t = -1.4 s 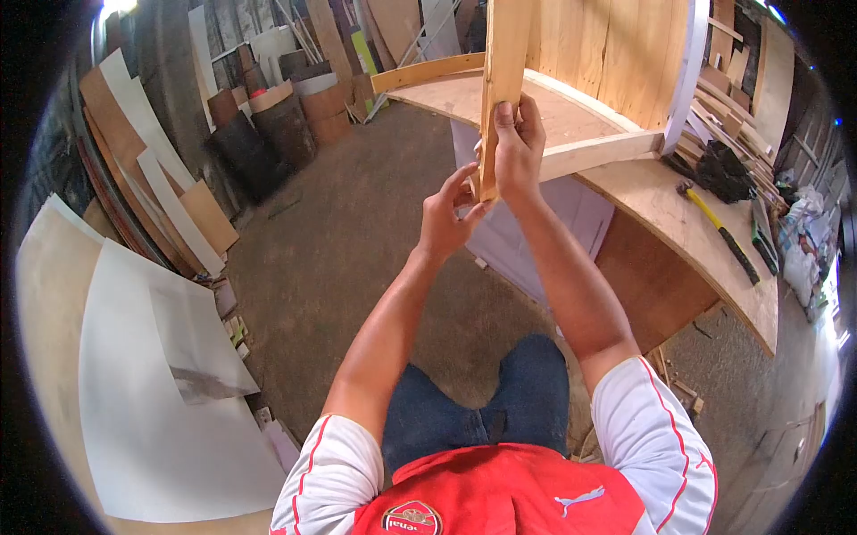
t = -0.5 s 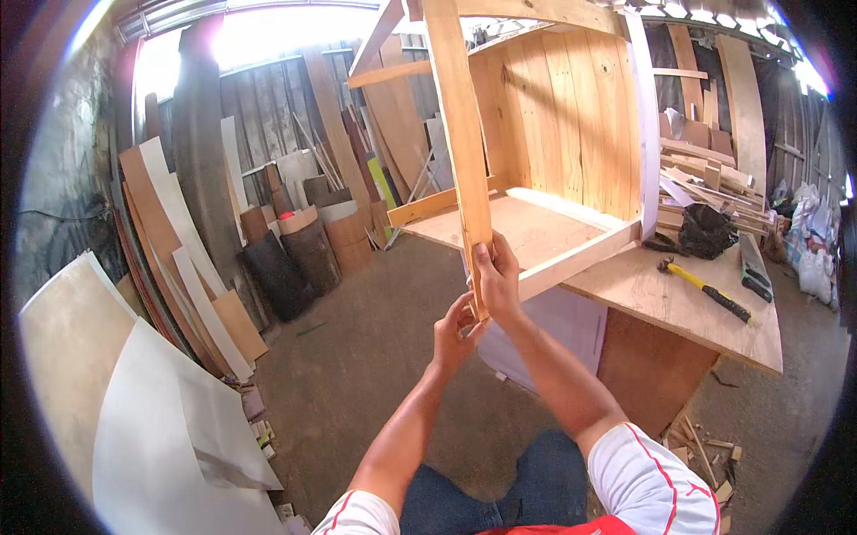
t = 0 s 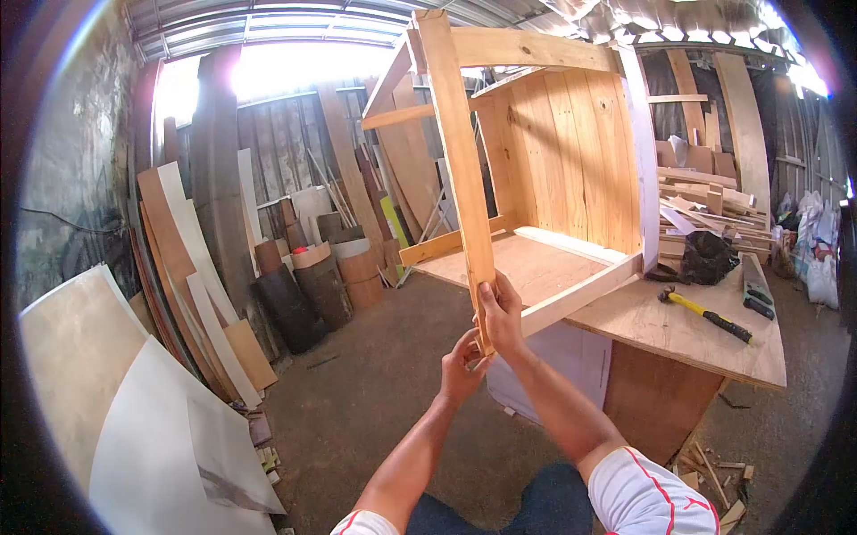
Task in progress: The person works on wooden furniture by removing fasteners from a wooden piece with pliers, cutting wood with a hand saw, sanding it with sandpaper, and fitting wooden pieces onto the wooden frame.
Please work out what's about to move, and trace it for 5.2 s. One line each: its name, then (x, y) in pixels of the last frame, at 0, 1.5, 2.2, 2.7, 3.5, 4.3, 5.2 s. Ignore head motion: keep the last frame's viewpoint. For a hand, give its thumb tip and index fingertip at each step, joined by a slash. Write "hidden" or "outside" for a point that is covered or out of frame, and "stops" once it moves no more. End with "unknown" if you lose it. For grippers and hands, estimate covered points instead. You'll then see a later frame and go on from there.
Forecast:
light wooden slat: (463, 177) (480, 229) (469, 182) (486, 198) (643, 238) (660, 281) (641, 301)
yellow and black hammer: (704, 314) (704, 314) (704, 314) (704, 314) (704, 314) (714, 280) (711, 262)
left hand: (491, 356)/(477, 328) (493, 361)/(478, 327) (494, 361)/(479, 327) (489, 358)/(467, 323) (642, 216)/(640, 236) (663, 274)/(652, 293) (646, 294)/(629, 311)
right hand: (483, 282)/(480, 270) (485, 286)/(480, 275) (487, 288)/(483, 274) (495, 287)/(495, 271) (596, 340)/(602, 337) (711, 274)/(716, 271) (702, 274)/(697, 268)

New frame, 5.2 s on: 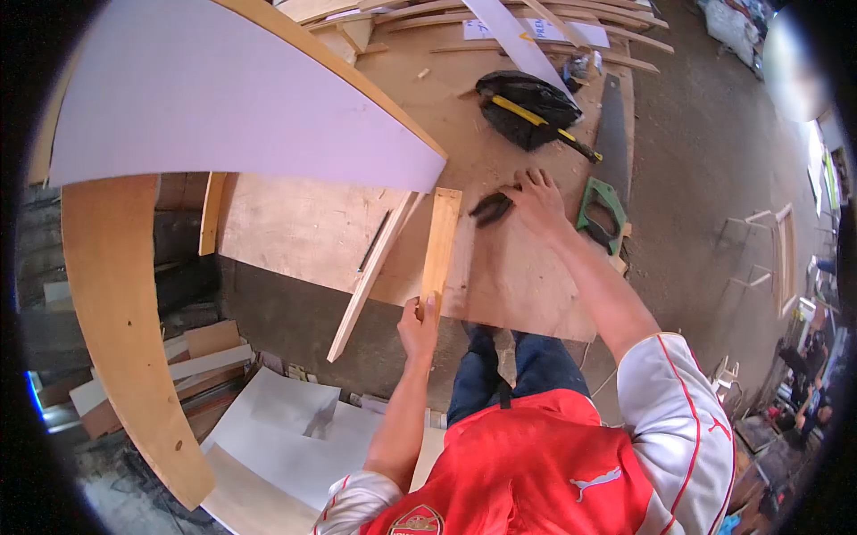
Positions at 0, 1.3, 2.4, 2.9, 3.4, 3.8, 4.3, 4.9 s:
light wooden slat: (431, 288) (472, 273) (478, 261) (478, 257) stops
black-handled pliers: (493, 207) (566, 254) (547, 235) stops
left hand: (432, 298)/(422, 300) (471, 271)/(464, 267) (506, 202)/(490, 188) stops
right hand: (517, 200)/(511, 183) (563, 251)/(568, 249) (548, 227)/(542, 233) (536, 231)/(534, 237) stops

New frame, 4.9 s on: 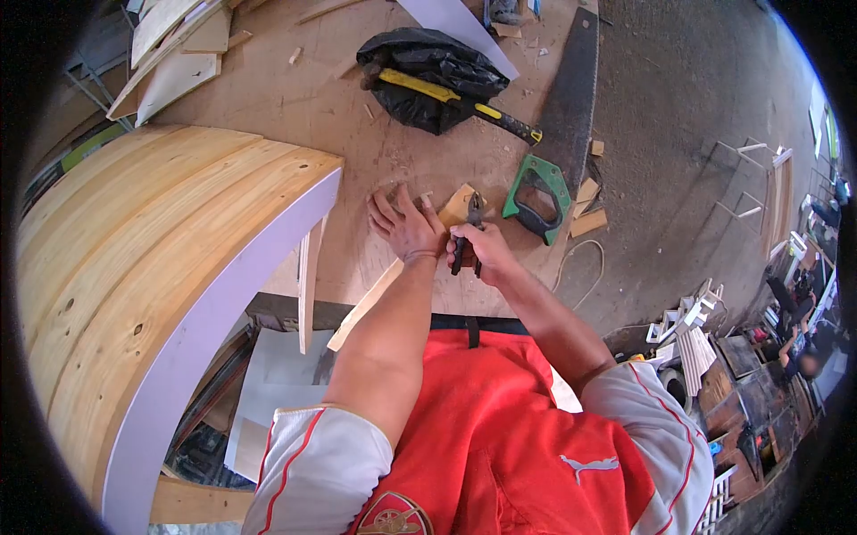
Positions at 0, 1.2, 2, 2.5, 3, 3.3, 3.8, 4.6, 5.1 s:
black-handled pliers: (470, 233) (473, 230) (427, 208) (464, 237) (470, 225) (469, 223) (466, 223) stops
right hand: (455, 228)/(452, 236) (460, 225)/(454, 237) (418, 198)/(411, 215) (456, 230)/(449, 247) (462, 216)/(456, 234) (458, 217)/(456, 236) (457, 217)/(454, 237) (465, 208)/(441, 235) (451, 216)/(440, 231)

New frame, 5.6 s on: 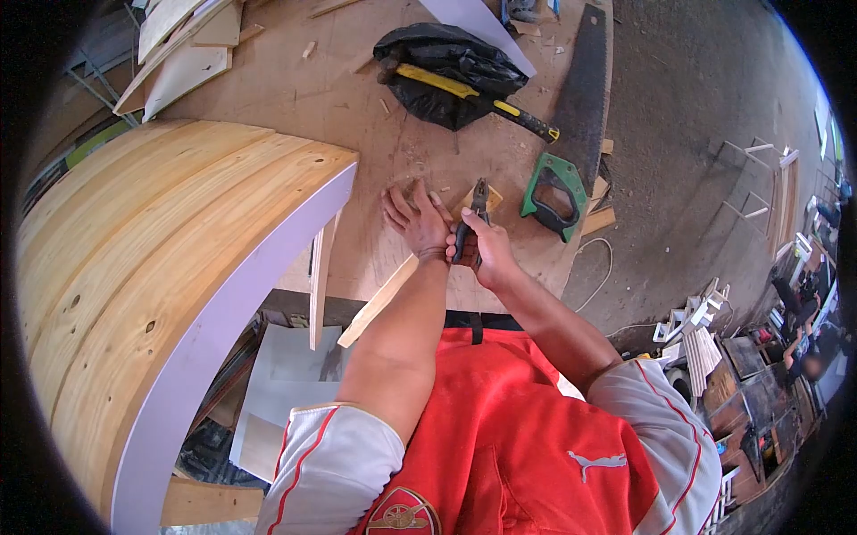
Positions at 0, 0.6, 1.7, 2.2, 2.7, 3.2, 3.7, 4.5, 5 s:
light wooden slat: (412, 259) (413, 260) (413, 260) (413, 261) (413, 260) (412, 262) (411, 270) (413, 347) (367, 400)
black-handled pliers: (474, 221) (474, 221) (477, 220) (479, 220) (483, 221) (429, 168) (418, 138) stops
left hand: (433, 197)/(416, 180) (434, 196)/(416, 180) (436, 196)/(416, 179) (437, 195)/(419, 179) (436, 195)/(415, 180) (445, 200)/(414, 181) (436, 200)/(415, 183) (360, 352)/(349, 344) (295, 431)/(295, 419)
right hand: (466, 210)/(457, 229) (468, 207)/(454, 227) (472, 208)/(461, 234) (474, 208)/(460, 234) (474, 217)/(469, 238) (417, 176)/(443, 193) (453, 179)/(454, 156) (488, 349)/(501, 335) (472, 367)/(482, 356)

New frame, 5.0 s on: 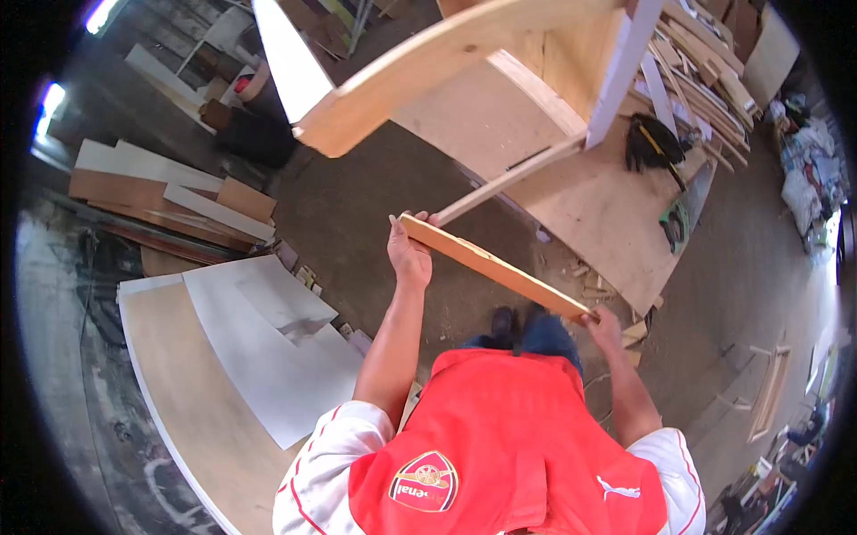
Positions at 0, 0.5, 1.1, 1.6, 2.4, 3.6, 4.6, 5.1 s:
light wooden slat: (493, 267) (425, 246) (390, 189) (351, 180) (353, 154) (365, 153) (371, 192) (366, 202)
left hand: (392, 221)/(405, 214) (405, 179)/(398, 176) (327, 158)/(282, 136) (329, 135)/(301, 111) (334, 130)/(303, 114) (341, 118)/(303, 92) (334, 128)/(288, 105) (324, 134)/(279, 107)
right hand: (582, 316)/(590, 315) (436, 251)/(445, 197) (376, 183)/(394, 137) (351, 172)/(371, 120) (351, 172)/(367, 117) (395, 201)/(419, 134) (450, 217)/(450, 200) (450, 223)/(450, 218)

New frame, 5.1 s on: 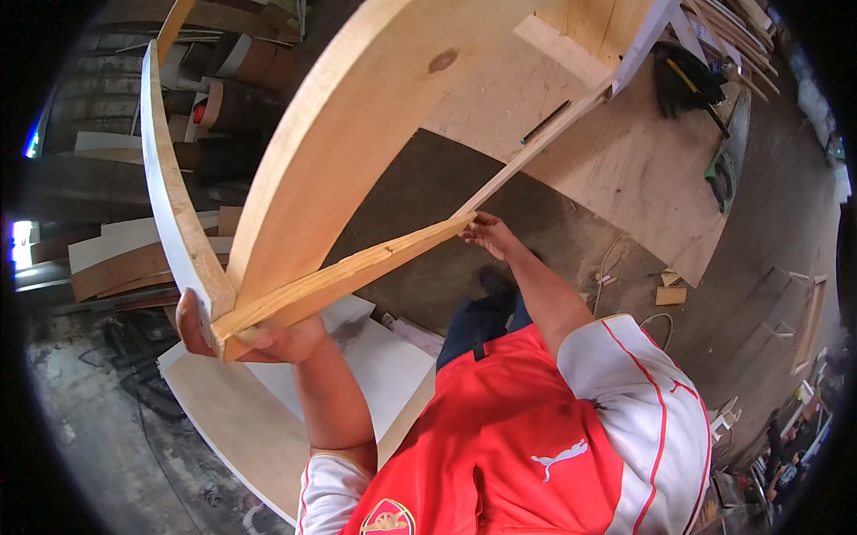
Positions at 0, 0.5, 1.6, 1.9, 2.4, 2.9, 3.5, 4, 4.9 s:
light wooden slat: (362, 270) (356, 263) (474, 319) (530, 318) (625, 265) (681, 248) (681, 214) (696, 199) (680, 191)
green-handled hand saw: (728, 155) (728, 155) (728, 155) (728, 155) (728, 155) (728, 155) (747, 163) (769, 249) (760, 235)
left hand: (253, 340)/(181, 295) (249, 326)/(180, 292) (307, 361)/(326, 329) (361, 328)/(373, 303) (458, 274)/(470, 264) (696, 232)/(676, 238) (703, 199)/(683, 206) (729, 215)/(716, 207) (672, 199)/(671, 163)
right hand: (469, 223)/(466, 212) (472, 220)/(471, 214) (628, 282)/(627, 269) (668, 309)/(672, 291) (726, 265)/(723, 252) (727, 221)/(722, 215) (739, 198)/(744, 191) (760, 279)/(763, 281) (753, 251)/(751, 255)

